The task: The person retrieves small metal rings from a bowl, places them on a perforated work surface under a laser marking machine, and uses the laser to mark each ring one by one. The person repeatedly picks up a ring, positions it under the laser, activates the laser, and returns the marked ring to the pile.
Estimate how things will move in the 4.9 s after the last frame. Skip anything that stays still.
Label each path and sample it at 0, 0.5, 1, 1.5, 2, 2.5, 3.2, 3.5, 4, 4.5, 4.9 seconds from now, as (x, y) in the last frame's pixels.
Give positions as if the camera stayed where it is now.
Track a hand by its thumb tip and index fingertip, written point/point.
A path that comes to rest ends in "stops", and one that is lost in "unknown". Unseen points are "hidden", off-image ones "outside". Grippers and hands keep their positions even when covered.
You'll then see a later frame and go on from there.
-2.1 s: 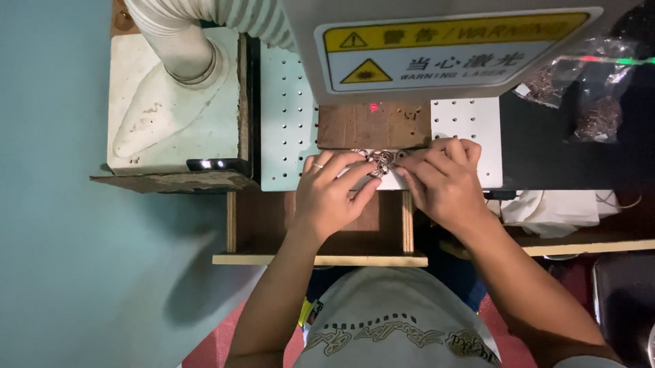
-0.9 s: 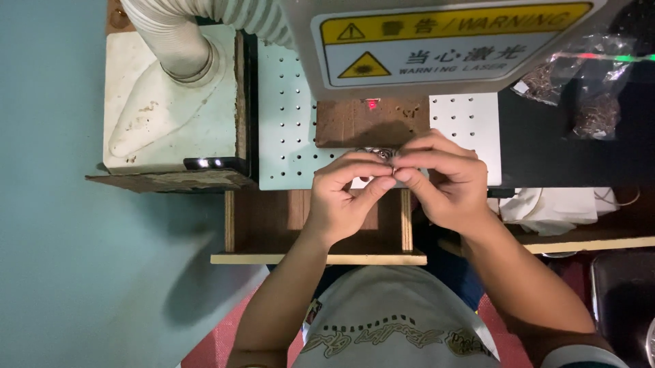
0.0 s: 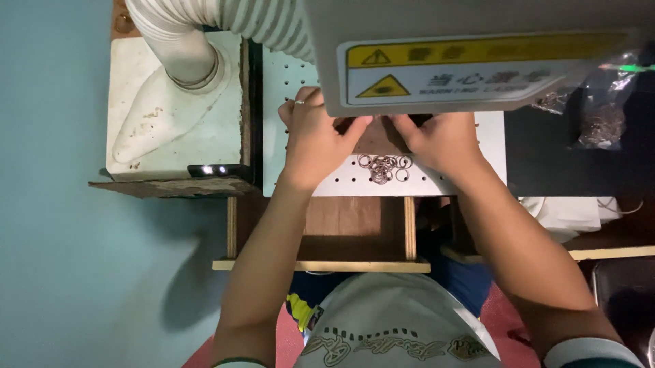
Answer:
left hand: (368, 115)/(358, 104) (361, 112)/(349, 125) (366, 110)/(351, 122) (364, 114)/(352, 106) (353, 161)/(318, 106) stops
right hand: (393, 101)/(405, 105) (385, 110)/(398, 108) (383, 112)/(395, 110) (396, 105)/(402, 105) (414, 152)/(433, 141) (412, 159)/(425, 107) stops

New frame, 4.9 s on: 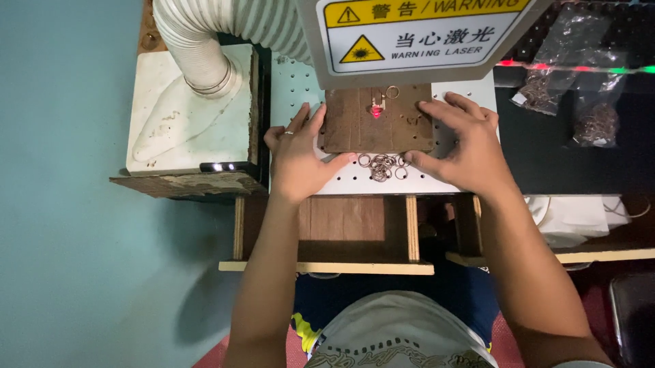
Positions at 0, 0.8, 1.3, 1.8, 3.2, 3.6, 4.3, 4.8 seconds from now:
left hand: (351, 159)/(321, 106) (351, 160)/(321, 105) (354, 160)/(318, 103) (352, 161)/(317, 105) (359, 170)/(356, 169) (354, 166)/(353, 162) (353, 163)/(351, 161) (351, 148)/(358, 150)
right hand: (411, 159)/(421, 108) (411, 159)/(423, 107) (419, 153)/(431, 105) (431, 136)/(439, 102) (409, 85)/(411, 75) (435, 86)/(430, 85) (426, 96)/(429, 98) (366, 152)/(366, 148)

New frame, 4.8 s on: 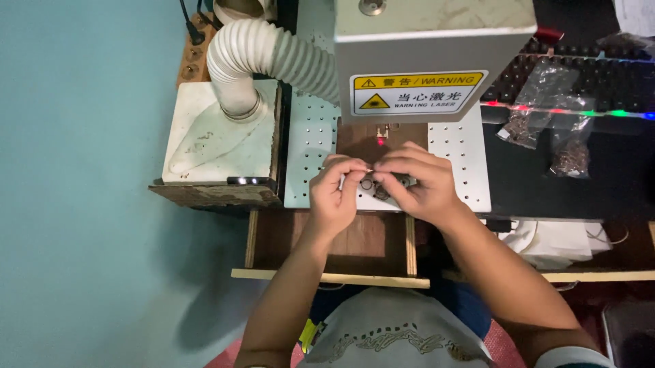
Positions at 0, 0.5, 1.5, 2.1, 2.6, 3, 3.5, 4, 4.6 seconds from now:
small metal ring: (369, 170) (382, 139) stops
left hand: (360, 167)/(366, 168) (367, 141)/(368, 137) (370, 142)/(371, 137) (372, 141)/(373, 135) (373, 140)/(374, 135) (371, 134)/(370, 133) (366, 136)/(367, 144) (366, 134)/(365, 149) (365, 136)/(365, 150)
right hand: (372, 170)/(373, 167) (393, 142)/(392, 137) (391, 143)/(387, 137) (387, 141)/(383, 137) (391, 147)/(389, 141) (397, 135)/(399, 138) (393, 149)/(393, 145) stops

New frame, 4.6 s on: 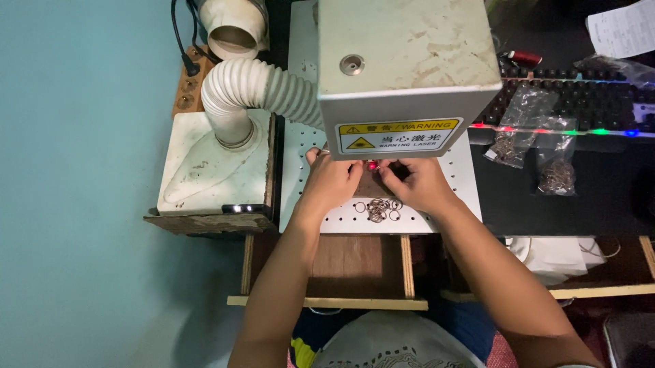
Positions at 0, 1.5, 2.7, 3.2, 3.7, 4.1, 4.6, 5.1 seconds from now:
left hand: (356, 161)/(356, 174) (362, 173)/(360, 167) (364, 169)/(365, 163) (364, 170)/(364, 164) (367, 170)/(367, 163) (350, 176)/(341, 159) (349, 198)/(327, 162) (348, 194)/(326, 163)
right hand: (383, 172)/(381, 169) (378, 163)/(383, 161) (377, 164)/(383, 162) (376, 166)/(380, 163) (375, 166)/(380, 163) (398, 167)/(414, 155) (409, 203)/(413, 169) (406, 204)/(413, 172)

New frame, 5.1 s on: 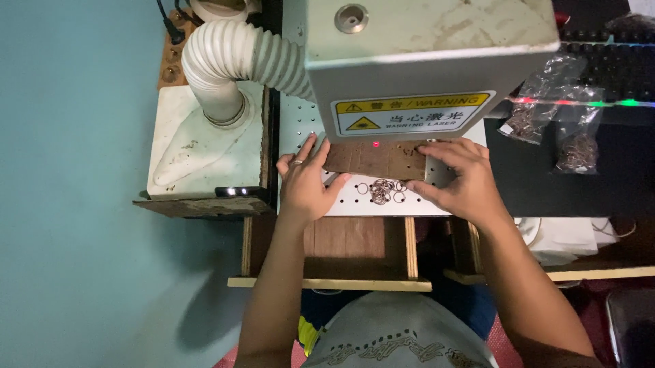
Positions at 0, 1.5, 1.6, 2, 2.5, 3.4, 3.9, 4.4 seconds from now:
left hand: (349, 176)/(325, 142) (349, 179)/(326, 141) (349, 179)/(326, 141) (348, 180)/(325, 137) (348, 180)/(324, 137) (345, 180)/(343, 148) (362, 194)/(360, 197) (358, 193)/(363, 194)
right hand: (412, 186)/(420, 152) (413, 185)/(422, 152) (413, 185)/(422, 152) (413, 189)/(426, 148) (422, 175)/(439, 141) (400, 118)/(404, 110) (417, 120)/(410, 120) (387, 186)/(386, 181)

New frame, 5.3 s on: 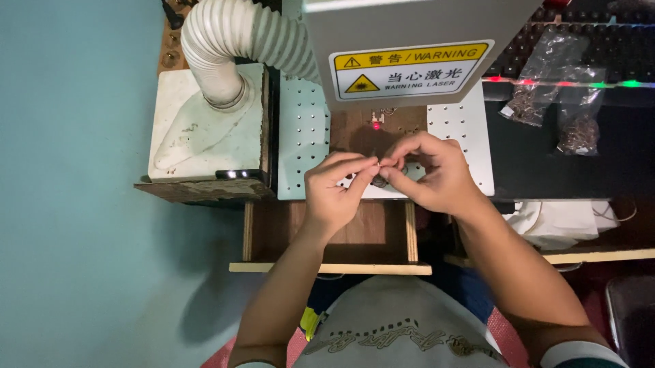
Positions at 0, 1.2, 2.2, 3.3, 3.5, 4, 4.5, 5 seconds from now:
small metal ring: (379, 165) (376, 122) stops
left hand: (377, 167)/(377, 159) (371, 128)/(372, 122) (372, 127)/(372, 120) (370, 129)/(372, 123) (369, 129)/(371, 123) (368, 127)/(367, 120) (347, 167)/(327, 123) (347, 164)/(329, 121)
right hand: (381, 170)/(392, 162) (387, 129)/(383, 123) (385, 126)/(390, 122) (387, 130)/(385, 123) (383, 128)/(381, 121) (382, 127)/(383, 120) (409, 168)/(419, 124) (406, 165)/(418, 125)

